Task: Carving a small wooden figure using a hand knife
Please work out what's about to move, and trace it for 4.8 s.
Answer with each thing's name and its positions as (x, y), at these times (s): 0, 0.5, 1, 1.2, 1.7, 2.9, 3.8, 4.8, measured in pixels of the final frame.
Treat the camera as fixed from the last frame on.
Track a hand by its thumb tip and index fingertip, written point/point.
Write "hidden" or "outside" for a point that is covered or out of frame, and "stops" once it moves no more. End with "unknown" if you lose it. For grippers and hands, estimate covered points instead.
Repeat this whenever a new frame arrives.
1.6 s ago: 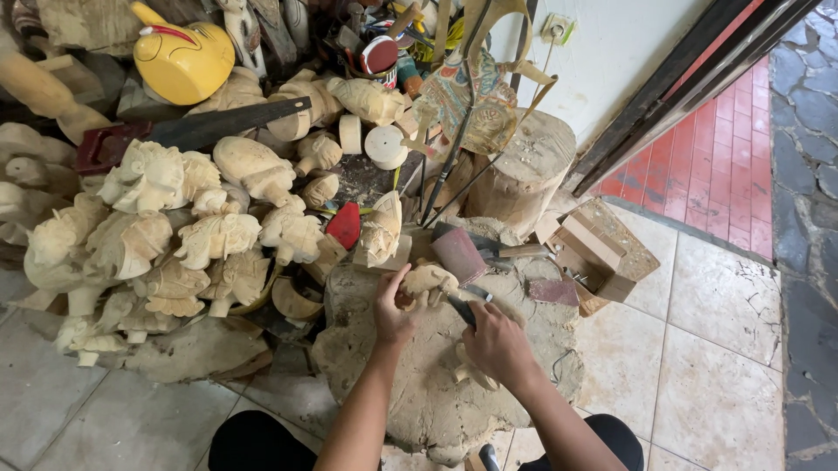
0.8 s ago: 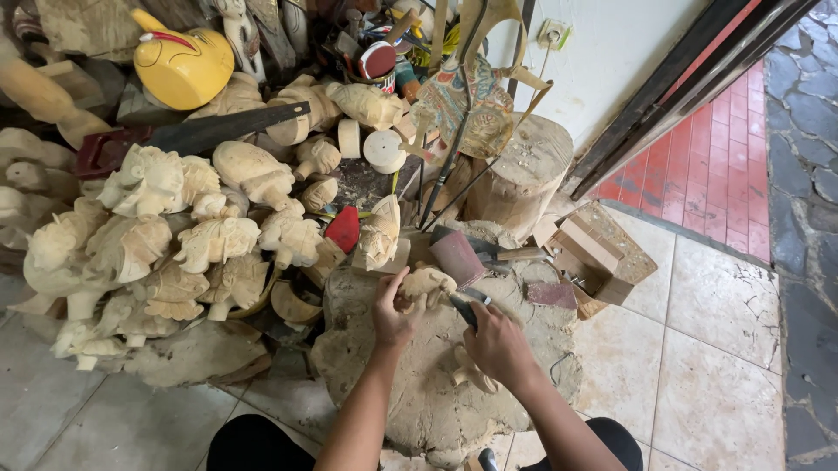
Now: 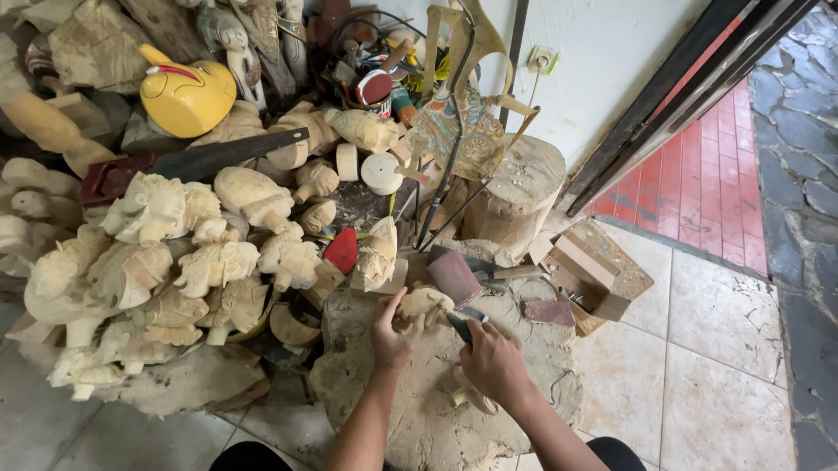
dark-bladed carving knife: (461, 328) (456, 340) (455, 343) (454, 347) (455, 346) (460, 335) (459, 338) (462, 328)
right hand: (471, 343)/(467, 340) (461, 352)/(459, 344) (459, 356)/(456, 347) (460, 357)/(458, 358) (459, 357)/(454, 346) (468, 347)/(465, 350) (469, 350)/(463, 345) (469, 342)/(465, 329)

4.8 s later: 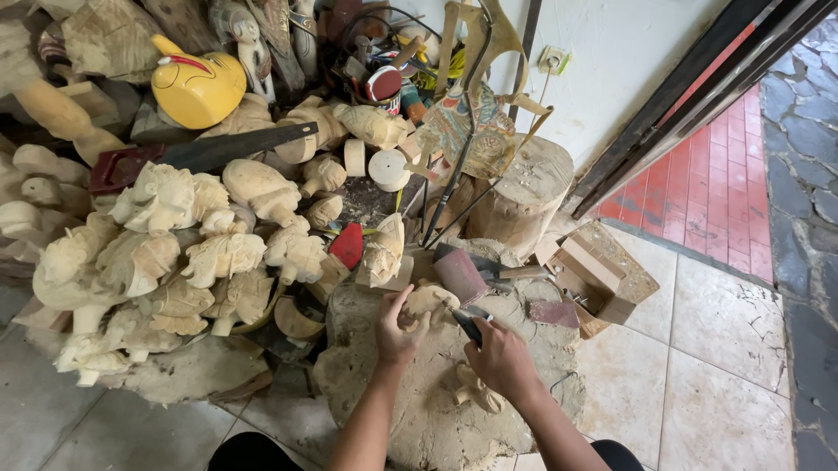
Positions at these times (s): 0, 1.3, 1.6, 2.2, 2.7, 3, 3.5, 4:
right hand: (474, 339)/(470, 327) (474, 348)/(467, 352) (466, 352)/(464, 345) (475, 334)/(471, 330) (475, 339)/(469, 337) (472, 339)/(469, 335) (471, 342)/(469, 342) (465, 335)/(463, 332)

